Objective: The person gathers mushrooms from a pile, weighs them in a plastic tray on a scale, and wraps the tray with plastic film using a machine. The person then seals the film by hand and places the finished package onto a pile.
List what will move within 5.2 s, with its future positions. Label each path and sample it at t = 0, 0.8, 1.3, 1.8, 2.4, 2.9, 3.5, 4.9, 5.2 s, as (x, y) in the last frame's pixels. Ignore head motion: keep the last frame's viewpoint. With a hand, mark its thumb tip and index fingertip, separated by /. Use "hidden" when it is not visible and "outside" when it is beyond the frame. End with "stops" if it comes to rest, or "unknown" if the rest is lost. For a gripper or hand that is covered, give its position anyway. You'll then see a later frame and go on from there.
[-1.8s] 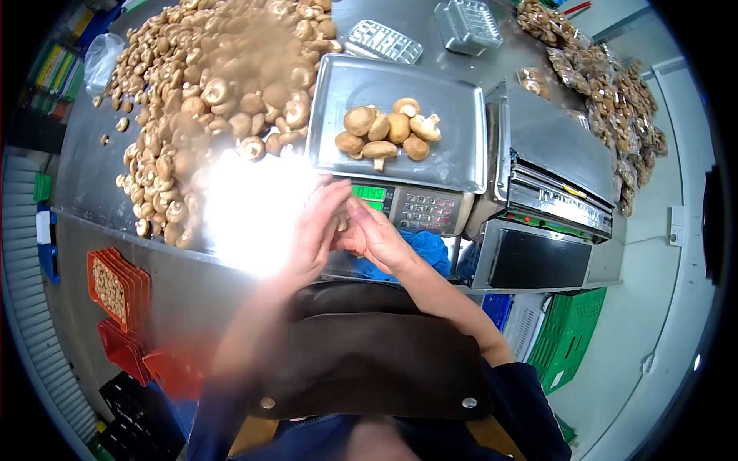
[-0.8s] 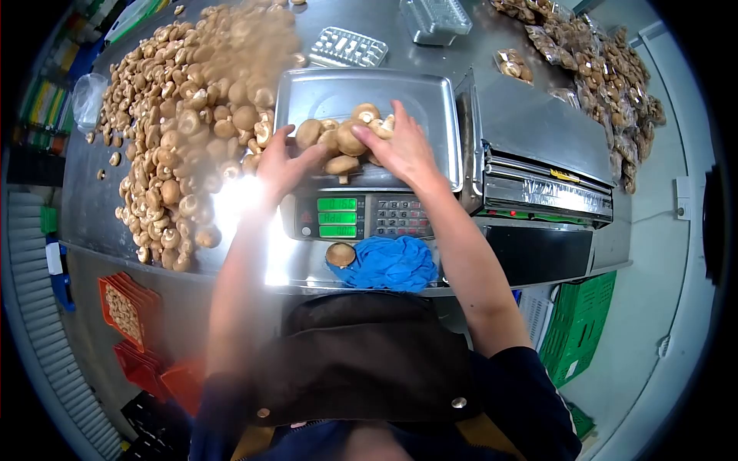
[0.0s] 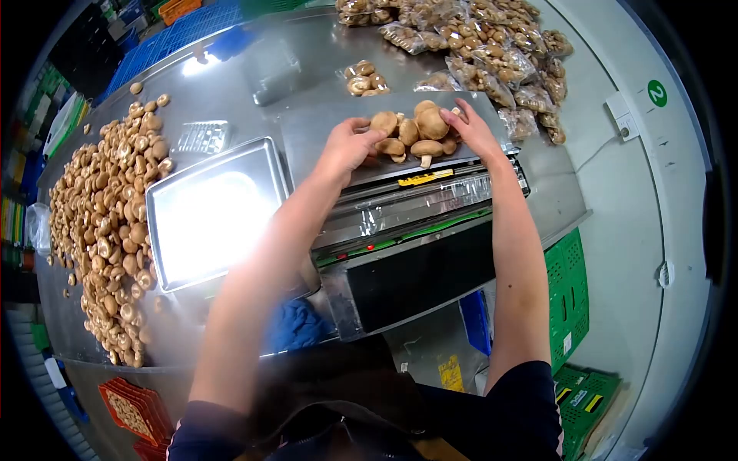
clear plastic tray of mushrooms: (413, 134) (431, 134) stops
clear plastic tray: (203, 137) (203, 137) (191, 144) (184, 147) (123, 289) (163, 342) (133, 303) (176, 242) (192, 237)
left hand: (386, 132)/(372, 125) (175, 292)/(173, 285) (146, 303)/(133, 292) (147, 311)/(127, 303) (120, 331)/(122, 320) (155, 363)/(158, 356) (133, 320)/(129, 312) (171, 262)/(146, 231) (209, 260)/(184, 216)
right hand: (442, 114)/(460, 102) (199, 143)/(209, 136) (198, 163)/(197, 128) (196, 161)/(191, 128) (119, 264)/(117, 261) (174, 323)/(177, 309) (137, 274)/(139, 265) (237, 239)/(238, 220) (201, 239)/(216, 227)

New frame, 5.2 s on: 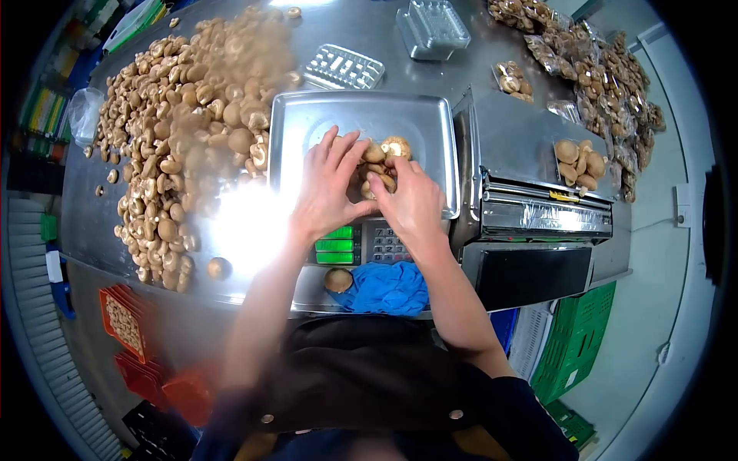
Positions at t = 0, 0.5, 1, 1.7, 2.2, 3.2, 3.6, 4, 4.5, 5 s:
clear plastic tray: (369, 169) (371, 166) (382, 171) (354, 173) stops
brown mushroom: (338, 280) (338, 280) (338, 280) (332, 282) (338, 278) hidden hidden (352, 174) (364, 169) hidden
round pale mushroom: hidden hidden hidden (373, 116) (373, 116) (373, 116) (373, 116) (373, 116) (372, 116) (334, 161)
left hand: (372, 202)/(365, 142) (378, 200)/(361, 142) (377, 202)/(359, 143) (205, 357)/(214, 345) (221, 321)/(219, 313) (202, 250)/(187, 239) (228, 218)/(221, 206) (319, 212)/(285, 163) (352, 198)/(308, 147) (351, 198)/(318, 144)
right hand: (376, 176)/(392, 167) (390, 178)/(401, 162) (427, 189)/(436, 172) (308, 302)/(296, 293) (337, 292)/(325, 279) (301, 292)/(295, 280) (299, 275)/(290, 254) (346, 195)/(344, 152) (367, 125)/(378, 103) (336, 178)/(330, 137)

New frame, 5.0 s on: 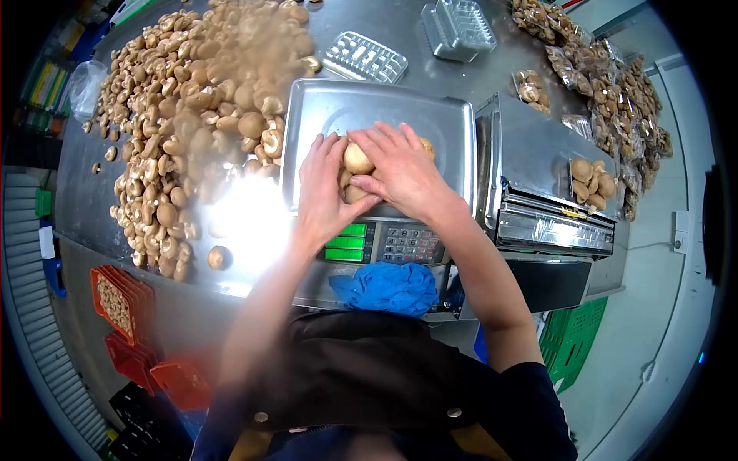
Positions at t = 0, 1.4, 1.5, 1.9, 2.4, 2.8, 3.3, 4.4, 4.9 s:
clear plastic tray of mushrooms: (592, 183) (592, 183) (592, 183) (592, 183) (599, 211) (559, 280) (500, 334) (544, 342) hidden
sheet of clear plastic film: hidden (585, 238) (587, 238) (619, 247) (600, 206) (559, 274) (500, 332) (543, 342) hidden
left hand: (372, 197)/(343, 138) (551, 220)/(567, 203) (544, 227)/(566, 216) (590, 251)/(588, 255) (590, 205)/(579, 192) (544, 272)/(535, 274) (446, 327)/(434, 346) (557, 333)/(553, 333) (483, 292)/(482, 286)
right hand: (359, 176)/(357, 133) (623, 233)/(625, 220) (614, 241)/(611, 230) (645, 263)/(643, 258) (624, 202)/(619, 207) (588, 271)/(583, 274) (551, 316)/(551, 331) (573, 319)/(559, 329) (620, 233)/(607, 223)

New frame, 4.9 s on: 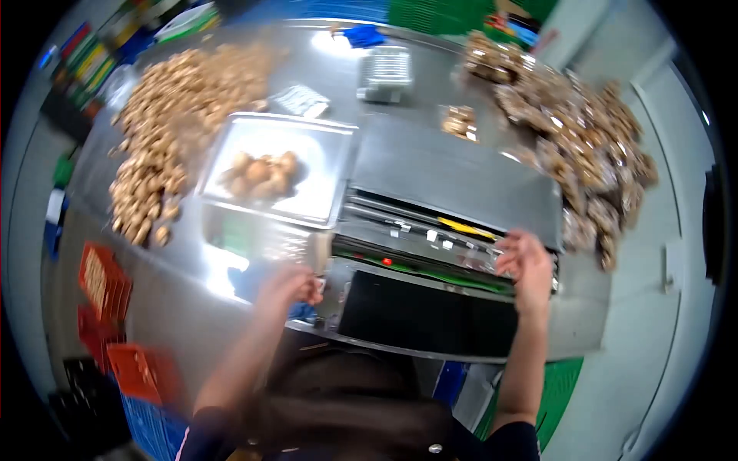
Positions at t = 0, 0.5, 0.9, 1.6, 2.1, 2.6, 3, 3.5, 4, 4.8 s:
clear plastic tray: (261, 175) (258, 175) (287, 151) (484, 192) (484, 192) (482, 192) (462, 307) (422, 325) (402, 345) (382, 356)
sheet of clear plastic film: hidden hidden hidden (469, 252) (469, 254) (477, 189) (462, 297) (418, 325) (390, 340) (377, 356)
left hand: (301, 276)/(309, 275) (215, 167)/(214, 163) (238, 147)/(240, 138) (438, 187)/(429, 162) (384, 239)/(395, 233) (445, 175)/(435, 146) (415, 274)/(406, 273) (355, 266)/(357, 276) (291, 259)/(296, 280) (273, 300)/(274, 311)
right hand: (524, 238)/(509, 232) (279, 158)/(305, 145) (316, 135)/(347, 120) (525, 197)/(531, 185) (542, 284)/(537, 276) (514, 190)/(525, 175) (497, 317)/(508, 307) (483, 314)/(476, 323) (466, 323)/(463, 341) (475, 341)/(464, 363)

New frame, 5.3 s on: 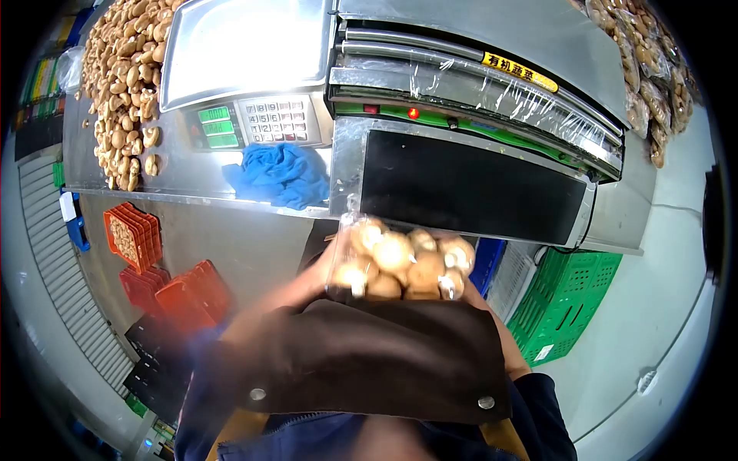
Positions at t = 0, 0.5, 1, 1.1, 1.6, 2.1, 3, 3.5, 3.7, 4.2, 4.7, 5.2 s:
clear plastic tray: (401, 263) (399, 343) (407, 342) (408, 342) (370, 341) (618, 184) hidden hidden hidden hidden hidden hidden
handful of brown mushrooms: hidden hidden hidden hidden hidden hidden hidden hidden hidden hidden (94, 120) (109, 290)
sheet of clear plastic film: (401, 263) (397, 344) (406, 345) (408, 345) (551, 247) (612, 181) hidden hidden hidden hidden hidden hidden
left hand: (372, 241)/(381, 235) (404, 356)/(428, 329) (341, 408)/(376, 379) (342, 408)/(377, 379) (402, 335)/(425, 320) (462, 244)/(471, 251) (179, 171)/(186, 160) (118, 164)/(109, 176) (108, 147)/(99, 156) (117, 61)/(102, 54) (95, 121)/(93, 121) (99, 291)/(104, 281)
right hand: (438, 232)/(434, 250) (407, 259)/(394, 253) (367, 308)/(367, 294) (360, 309)/(362, 303) (364, 389)/(326, 347) (669, 166)/(651, 153) outside outside outside outside outside outside

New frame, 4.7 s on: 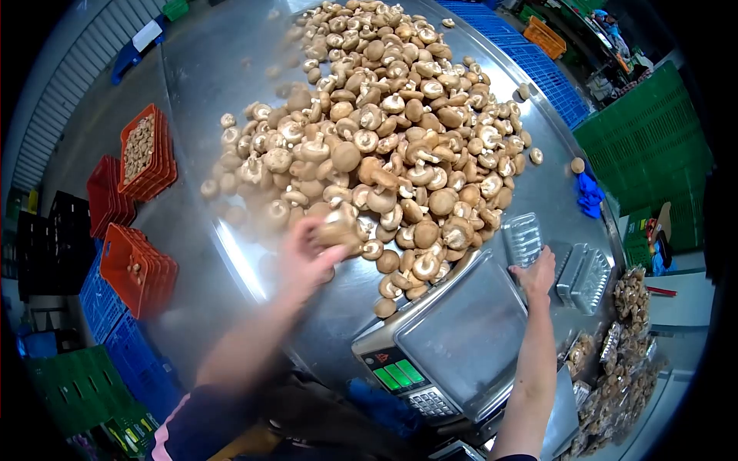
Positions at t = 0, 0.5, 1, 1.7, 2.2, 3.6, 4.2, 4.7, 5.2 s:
clear plastic tray: (522, 240) (523, 259) (301, 336) (338, 214) (341, 253) (473, 357) (472, 354) (469, 351) (524, 399)
handful of brown mushrooms: (338, 234) (103, 273) hidden hidden hidden hidden hidden hidden hidden
left hand: (343, 248)/(329, 223) (92, 262)/(104, 253) (257, 319)/(262, 321) (302, 218)/(313, 212) (290, 264)/(298, 240) (435, 285)/(433, 263) (476, 371)/(497, 347) (451, 349)/(441, 320) (507, 421)/(504, 384)
right hand: (514, 270)/(546, 247) (553, 262)/(551, 248) (334, 351)/(348, 332) (371, 239)/(373, 229) (376, 283)/(381, 268) (479, 408)/(505, 399) (504, 379)/(519, 361) (506, 386)/(510, 377) (534, 432)/(559, 412)

